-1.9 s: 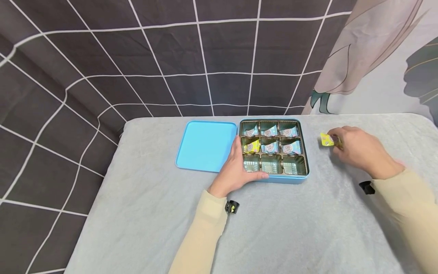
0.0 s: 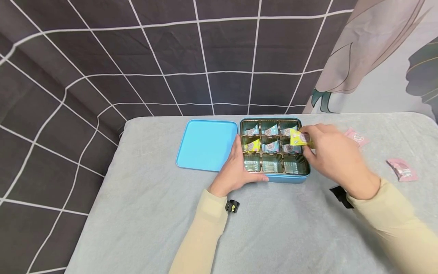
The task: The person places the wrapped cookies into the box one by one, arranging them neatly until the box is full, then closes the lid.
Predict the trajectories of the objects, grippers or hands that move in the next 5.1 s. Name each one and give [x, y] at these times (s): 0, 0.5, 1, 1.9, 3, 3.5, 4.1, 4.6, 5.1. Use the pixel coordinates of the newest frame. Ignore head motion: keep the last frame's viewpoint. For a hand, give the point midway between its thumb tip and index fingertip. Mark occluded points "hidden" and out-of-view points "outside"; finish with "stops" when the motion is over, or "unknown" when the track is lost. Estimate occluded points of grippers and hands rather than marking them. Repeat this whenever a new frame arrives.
yellow wrapped cookie: [299, 138] [280, 146] [268, 152] [255, 159] [251, 163] stops
right hand: [309, 139] [289, 147] [277, 153] [263, 158] [256, 165] [255, 164] [255, 163] stops

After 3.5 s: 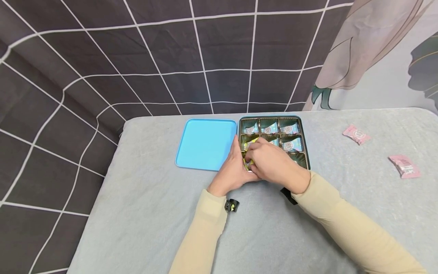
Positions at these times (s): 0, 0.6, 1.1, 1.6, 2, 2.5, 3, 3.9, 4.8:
right hand: [254, 163] [254, 162] [255, 158] [254, 159] [257, 157] [266, 157] [280, 158] [310, 155] [353, 140]

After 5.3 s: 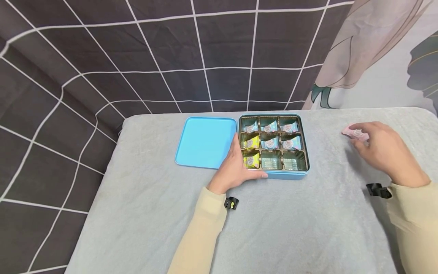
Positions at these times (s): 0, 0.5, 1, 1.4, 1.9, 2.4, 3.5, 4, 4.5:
pink wrapped cookie: [355, 133] [355, 133] [351, 130] [350, 131] [350, 133] [347, 132] [331, 135] [327, 138] [320, 142]
right hand: [359, 133] [362, 124] [356, 125] [359, 129] [361, 132] [356, 132] [336, 136] [330, 139] [322, 143]

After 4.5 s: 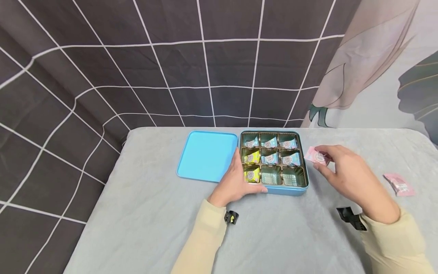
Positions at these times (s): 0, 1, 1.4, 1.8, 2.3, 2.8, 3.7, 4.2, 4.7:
pink wrapped cookie: [316, 156] [288, 167] [280, 169] [274, 171] [271, 173] [270, 174] stops
right hand: [320, 158] [290, 170] [282, 169] [278, 172] [274, 176] [273, 177] stops

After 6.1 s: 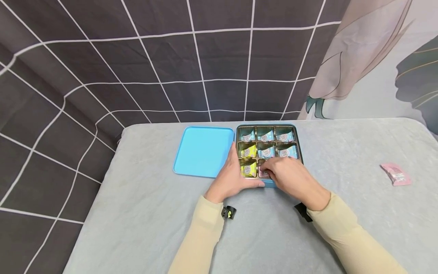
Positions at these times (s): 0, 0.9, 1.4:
right hand: [268, 171] [270, 165] [285, 162]

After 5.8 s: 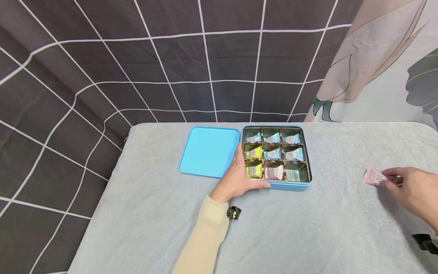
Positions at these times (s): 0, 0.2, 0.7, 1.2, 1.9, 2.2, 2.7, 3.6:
pink wrapped cookie: [375, 177] [371, 177] [363, 176] [359, 174] [354, 168] [351, 165] [341, 164] [324, 164]
right hand: [394, 178] [385, 182] [375, 181] [374, 175] [369, 172] [365, 170] [355, 167] [335, 168]

